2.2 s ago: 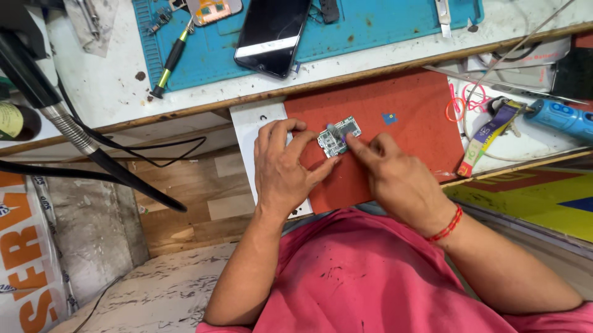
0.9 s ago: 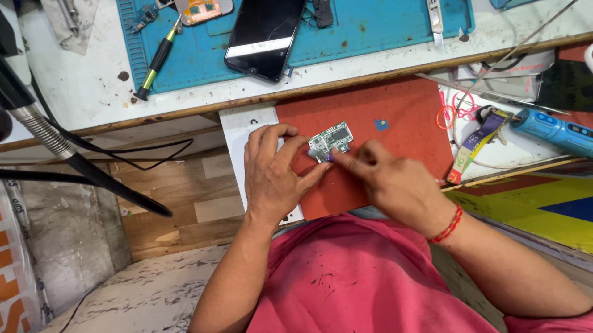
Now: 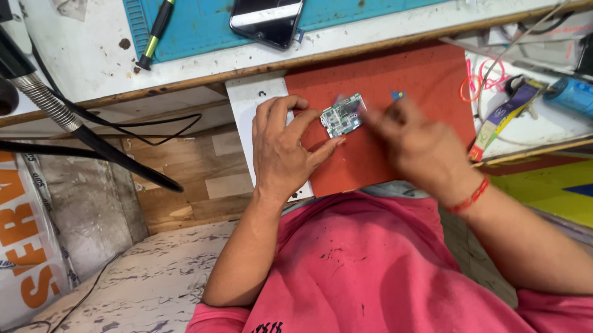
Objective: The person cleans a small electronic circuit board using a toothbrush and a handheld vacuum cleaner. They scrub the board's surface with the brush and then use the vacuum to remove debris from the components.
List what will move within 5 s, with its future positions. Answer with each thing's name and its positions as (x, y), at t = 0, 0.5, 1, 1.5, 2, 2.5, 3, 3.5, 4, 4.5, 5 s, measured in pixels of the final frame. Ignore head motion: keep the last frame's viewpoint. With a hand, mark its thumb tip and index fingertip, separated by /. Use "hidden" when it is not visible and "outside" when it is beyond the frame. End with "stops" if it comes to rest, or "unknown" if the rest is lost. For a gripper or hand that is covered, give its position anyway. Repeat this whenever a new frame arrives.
small green circuit board: (343, 116) (340, 126) (341, 127) (342, 127) (342, 126) (341, 124) (340, 123) (339, 123) (340, 127) stops
purple toothbrush: (358, 109) (351, 120) (348, 132) (366, 121) (370, 114) (353, 129) (350, 113) (342, 105) (344, 109) (359, 105) (355, 118)
right hand: (393, 140)/(357, 114) (385, 151)/(354, 123) (387, 161)/(358, 127) (391, 162)/(366, 126) (395, 151)/(369, 121) (385, 145)/(356, 119) (391, 124)/(350, 107) (387, 124)/(343, 109) (390, 131)/(346, 113) (390, 138)/(361, 111) (386, 145)/(359, 117)

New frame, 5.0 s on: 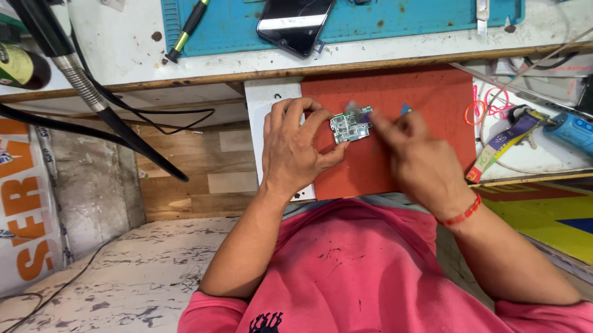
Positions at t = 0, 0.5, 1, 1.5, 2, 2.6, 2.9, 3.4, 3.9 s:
small green circuit board: (351, 125) (350, 123) (356, 122) (353, 134) (347, 120) (347, 117) (345, 119) (344, 114) (342, 114)
purple toothbrush: (367, 117) (369, 127) (374, 130) (384, 133) (368, 110) (353, 125) (356, 131) (357, 97) (360, 103)
left hand: (340, 146)/(329, 117) (342, 143)/(329, 113) (348, 146)/(331, 120) (350, 156)/(335, 126) (348, 146)/(326, 120) (347, 146)/(330, 117) (345, 145)/(326, 118) (342, 142)/(325, 116) (343, 140)/(321, 115)
right hand: (394, 147)/(372, 116) (395, 154)/(376, 119) (398, 161)/(383, 128) (398, 157)/(389, 131) (395, 144)/(371, 116) (388, 153)/(359, 125) (396, 152)/(366, 121) (385, 131)/(361, 100) (391, 134)/(366, 106)

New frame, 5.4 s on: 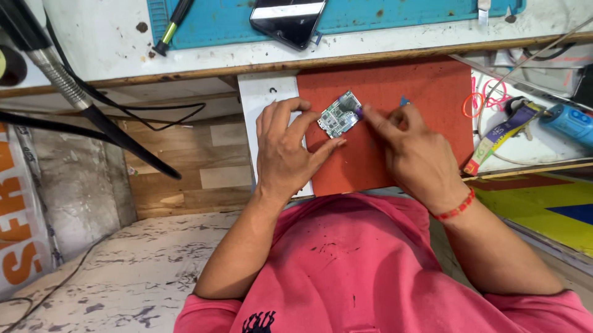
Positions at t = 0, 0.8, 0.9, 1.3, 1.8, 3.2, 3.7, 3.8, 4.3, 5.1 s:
purple toothbrush: (359, 112) (347, 106) (334, 133) (362, 98) (363, 98) (428, 87) (422, 94) (429, 102) (432, 114) (432, 114)
black hot-air gun wand with hose: (20, 24) (20, 24) (20, 24) (20, 24) (20, 24) hidden (25, 24) (151, 56) (292, 168) (234, 166)
left hand: (340, 144)/(318, 116) (336, 146)/(316, 114) (334, 144)/(315, 112) (338, 146)/(316, 113) (338, 144)/(316, 116) (149, 42)/(74, 32) (19, 11)/outside (163, 82)/(112, 50) (309, 240)/(280, 221) (259, 164)/(262, 142)
right hand: (388, 144)/(360, 114) (377, 143)/(350, 115) (374, 149)/(344, 122) (386, 129)/(364, 101) (389, 139)/(363, 106) (425, 126)/(437, 107) (411, 126)/(427, 100) (392, 132)/(440, 93) (334, 155)/(338, 149) (385, 251)/(382, 232)

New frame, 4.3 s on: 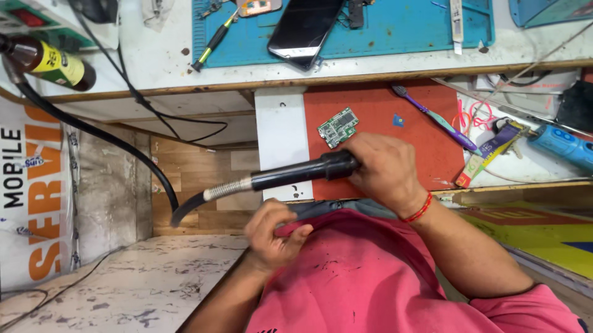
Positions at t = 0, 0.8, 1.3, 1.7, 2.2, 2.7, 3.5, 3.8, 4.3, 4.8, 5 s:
small green circuit board: (338, 128) (338, 128) (338, 128) (346, 136) (343, 143) (345, 141) (349, 136) (347, 139) stops
black hot-air gun wand with hose: (306, 171) (257, 168) (252, 169) (257, 162) (262, 165) (275, 166) (270, 170) (270, 166) (269, 167) (270, 171) (266, 170)
left hand: (317, 232)/(292, 214) (277, 165)/(281, 148) (271, 161)/(271, 142) (278, 150)/(281, 136) (291, 153)/(287, 140) (300, 155)/(295, 139) (298, 157)/(293, 141) stops
right hand: (342, 160)/(346, 154) (386, 244)/(383, 228) (377, 163)/(364, 153) (366, 133)/(354, 110) (364, 140)/(355, 122) (367, 139)/(356, 120) (368, 136)/(360, 117) (368, 138)/(358, 119) stops

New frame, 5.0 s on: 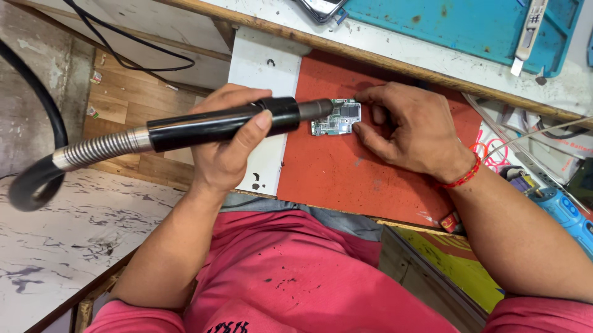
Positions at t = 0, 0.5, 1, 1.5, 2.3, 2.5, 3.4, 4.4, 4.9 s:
black hot-air gun wand with hose: (225, 125) (232, 128) (240, 133) (236, 134) (220, 128) (217, 127) (228, 131) (243, 133) (245, 138)
left hand: (272, 119)/(271, 99) (274, 121)/(273, 99) (279, 127)/(279, 103) (280, 131)/(279, 104) (267, 132)/(271, 111) (264, 129)/(269, 110) (271, 124)/(272, 101) (279, 127)/(278, 102) (280, 130)/(281, 106)

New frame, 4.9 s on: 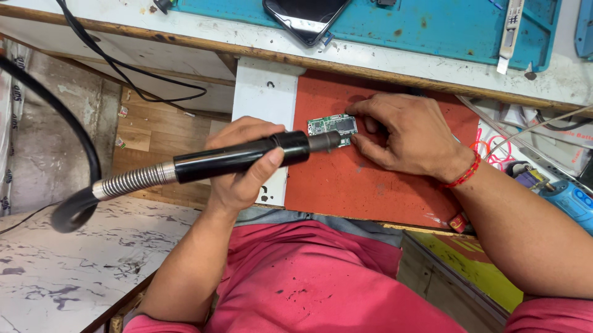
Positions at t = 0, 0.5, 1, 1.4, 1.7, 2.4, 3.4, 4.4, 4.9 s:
black hot-air gun wand with hose: (243, 157) (241, 156) (238, 151) (244, 159) (236, 150) (234, 151) (234, 146) (240, 145) (237, 150)

